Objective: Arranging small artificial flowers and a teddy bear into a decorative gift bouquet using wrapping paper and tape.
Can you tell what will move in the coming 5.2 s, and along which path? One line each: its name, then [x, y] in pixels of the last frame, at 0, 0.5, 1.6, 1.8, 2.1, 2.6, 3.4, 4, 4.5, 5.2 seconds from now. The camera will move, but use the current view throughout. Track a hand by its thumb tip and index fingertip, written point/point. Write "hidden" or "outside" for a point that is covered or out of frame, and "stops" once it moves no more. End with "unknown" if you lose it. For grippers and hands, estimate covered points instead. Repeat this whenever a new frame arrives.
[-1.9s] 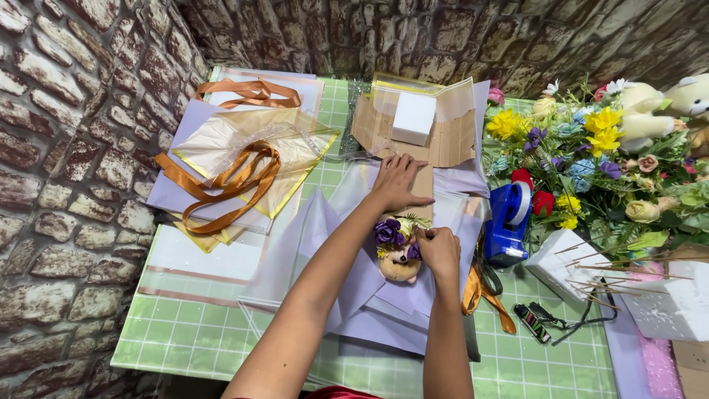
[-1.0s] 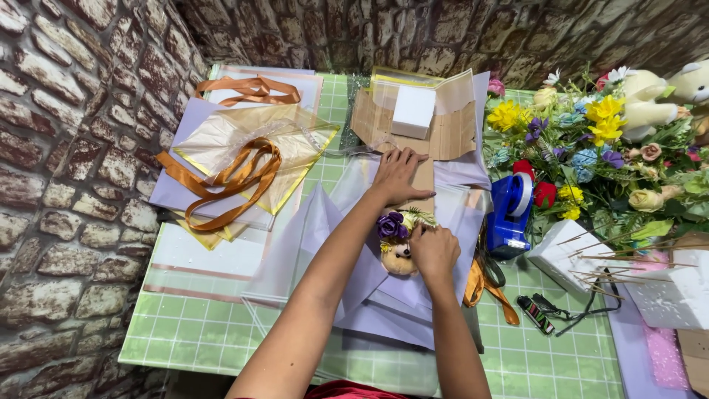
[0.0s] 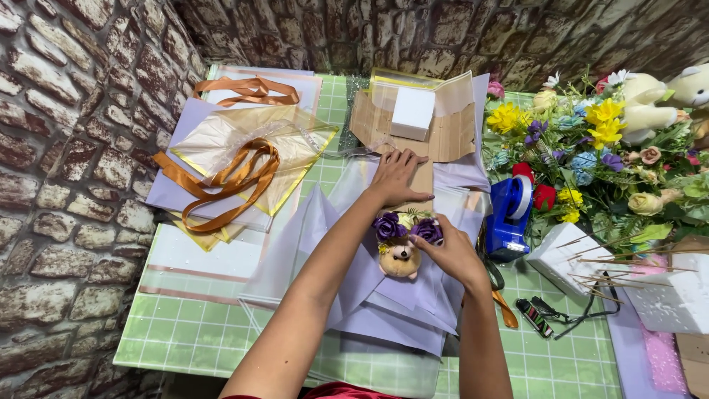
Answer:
cardboard box with teddy bear: [407, 216] [406, 214] [403, 209] [403, 210] [402, 210] [415, 212] [409, 225] [405, 225] [399, 236] [404, 252]
purple artificial rose: [428, 232] [422, 235] [429, 236] [423, 231] [420, 231] [406, 235] [380, 224] [373, 225] [385, 193] [446, 218]
purple artificial rose: [388, 226] [388, 226] [386, 223] [384, 224] [381, 223] [382, 202] [386, 194] [384, 194] [422, 199] [457, 259]
left hand: [432, 199]/[426, 160] [432, 198]/[426, 160] [384, 228]/[390, 210] [371, 226]/[384, 207] [391, 233]/[385, 213] [378, 215]/[381, 203] [384, 231]/[381, 219] [389, 248]/[352, 225] [376, 222]/[369, 206] [406, 279]/[415, 208]
right hand: [411, 238]/[428, 217] [430, 229]/[431, 207] [432, 242]/[443, 217] [420, 247]/[425, 223] [394, 257]/[425, 218] [400, 255]/[418, 227] [409, 247]/[409, 227] [407, 238]/[410, 223] [410, 250]/[428, 242] [426, 227]/[430, 215]

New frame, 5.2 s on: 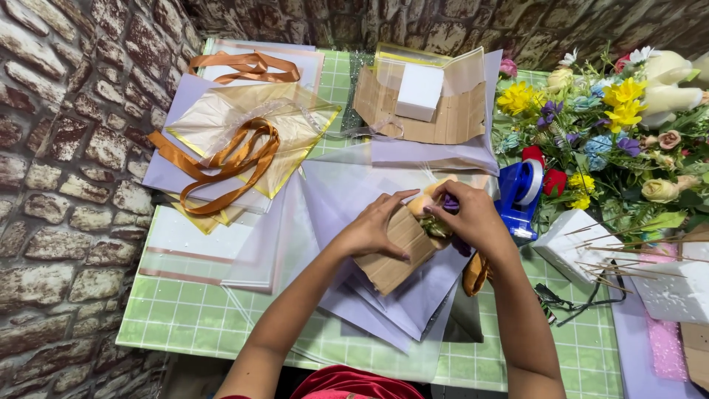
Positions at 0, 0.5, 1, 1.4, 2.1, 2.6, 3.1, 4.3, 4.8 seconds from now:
purple artificial rose: [450, 203] [448, 221] hidden hidden hidden hidden hidden [459, 207] [456, 210]
left hand: [407, 265]/[419, 192] [417, 270]/[405, 199] [415, 267]/[405, 198] [413, 262]/[406, 199] [412, 262]/[405, 197] [414, 267]/[416, 193] [415, 264]/[424, 198] stops
right hand: [429, 212]/[434, 200] [432, 221]/[431, 219] [425, 212]/[427, 211] [419, 213]/[423, 215] [423, 214]/[427, 215] [428, 209]/[428, 209] [435, 204]/[433, 204] [444, 213]/[448, 206] [451, 212]/[453, 215]

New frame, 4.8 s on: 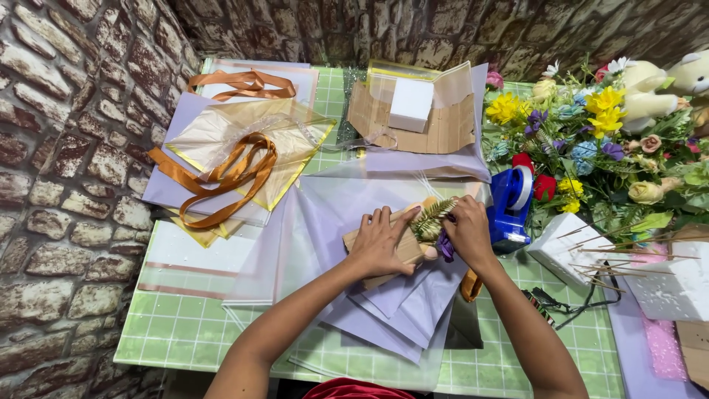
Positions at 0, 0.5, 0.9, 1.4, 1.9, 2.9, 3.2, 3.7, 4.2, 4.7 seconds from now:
cardboard box with teddy bear: [394, 242] [398, 241] [364, 212] [363, 212] [363, 212] [345, 212] [324, 206] stops
purple artificial rose: [451, 217] [554, 220] [516, 270] hidden hidden [517, 190] [478, 229] [421, 253] [413, 256] [422, 253]
purple artificial rose: [444, 246] [444, 246] [407, 196] [407, 201] [456, 185] [413, 223] stops
left hand: [411, 272]/[417, 208] [414, 271]/[416, 207] [388, 232]/[369, 177] [390, 233]/[362, 183] [386, 236]/[362, 182] [369, 231]/[342, 179] [371, 214]/[355, 187] [392, 253]/[389, 244] [382, 246]/[385, 244] [390, 233]/[394, 231]
right hand: [446, 219]/[448, 222] [531, 201]/[538, 205] [495, 245]/[502, 253] [392, 212]/[413, 187] [449, 184]/[457, 179] [510, 167]/[505, 176] [471, 208]/[469, 212] [410, 236]/[411, 238] [402, 239]/[400, 242] [412, 234]/[410, 230]

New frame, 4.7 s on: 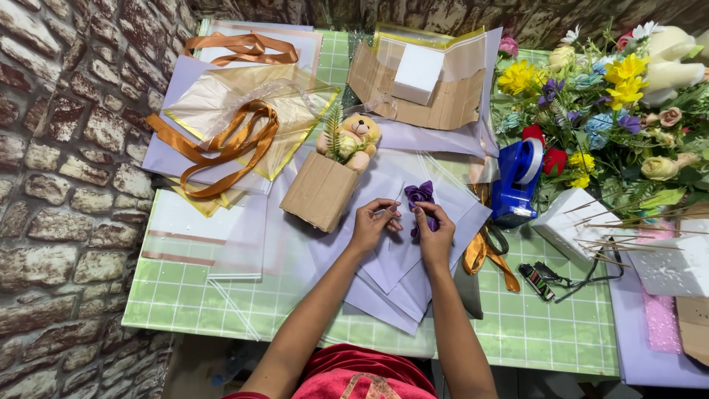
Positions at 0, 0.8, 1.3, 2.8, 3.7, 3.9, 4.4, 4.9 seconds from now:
purple artificial rose: [427, 226] [424, 227] [423, 225] [426, 231] [448, 223] [452, 222] [436, 200] [440, 193]
left hand: [395, 206]/[399, 204] [403, 217]/[408, 214] [403, 218]/[408, 215] [401, 214]/[406, 210] [397, 211]/[405, 204] [399, 209]/[399, 194] [415, 189]/[413, 170] [404, 174]/[403, 180]
right hand: [417, 207]/[415, 203] [404, 213]/[406, 212] [404, 213]/[407, 210] [418, 202]/[419, 199] [440, 204]/[457, 190] [448, 200]/[446, 200] [437, 175]/[432, 180] [429, 192]/[459, 172]

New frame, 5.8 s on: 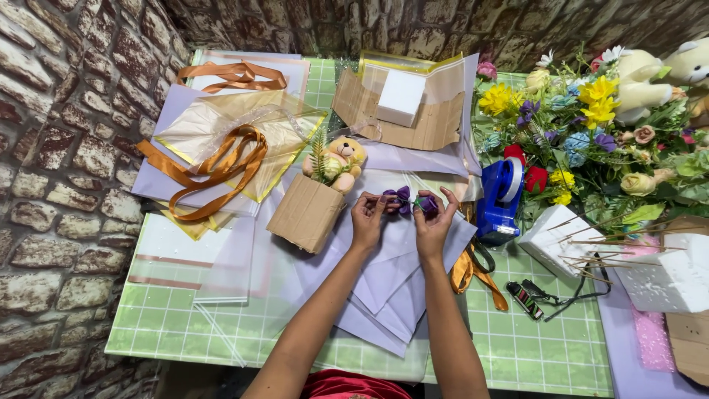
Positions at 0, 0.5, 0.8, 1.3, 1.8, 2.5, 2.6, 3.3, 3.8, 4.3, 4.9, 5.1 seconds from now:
purple artificial rose: [427, 206] [425, 207] [425, 207] [427, 208] [427, 211] [431, 209] [431, 207] [422, 205] [416, 204] [414, 202] [410, 200] [407, 199]
left hand: [386, 195]/[386, 199] [387, 196]/[386, 199] [388, 196]/[387, 199] [390, 199]/[388, 203] [393, 203]/[388, 205] [399, 209]/[391, 211] [400, 209]/[392, 213] [401, 209]/[397, 209] [398, 208]/[395, 208] [399, 209]/[395, 208] [397, 206]/[393, 206] [394, 205]/[390, 204]
right hand: [413, 209]/[442, 188] [411, 210]/[440, 189] [412, 209]/[438, 190] [413, 207]/[437, 192] [412, 205]/[437, 193] [416, 208]/[447, 197] [418, 207]/[449, 195] [408, 205]/[426, 189] [406, 208]/[418, 188] [405, 210]/[416, 194] [400, 211]/[429, 187] [402, 208]/[427, 195]

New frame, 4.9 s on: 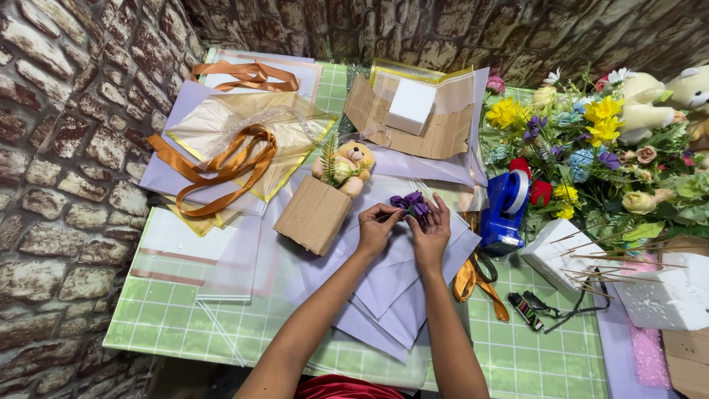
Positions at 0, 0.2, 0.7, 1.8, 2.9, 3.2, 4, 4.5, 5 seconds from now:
purple artificial rose: [418, 206] [415, 205] [446, 204] [435, 174] [420, 169] [423, 175] [446, 175] [418, 173] [412, 167]
left hand: [404, 211]/[400, 211] [401, 210]/[398, 210] [406, 212]/[403, 209] [416, 224]/[413, 220] [413, 222]/[414, 218] [413, 225]/[410, 222] [416, 226]/[416, 220] [415, 224]/[413, 220] [412, 222]/[411, 217]
right hand: [407, 216]/[437, 194] [410, 213]/[434, 201] [438, 208]/[458, 203] [421, 210]/[430, 201] [411, 213]/[413, 208] [411, 212]/[414, 209] [418, 210]/[419, 208] [412, 213]/[414, 211] [414, 216]/[410, 215]

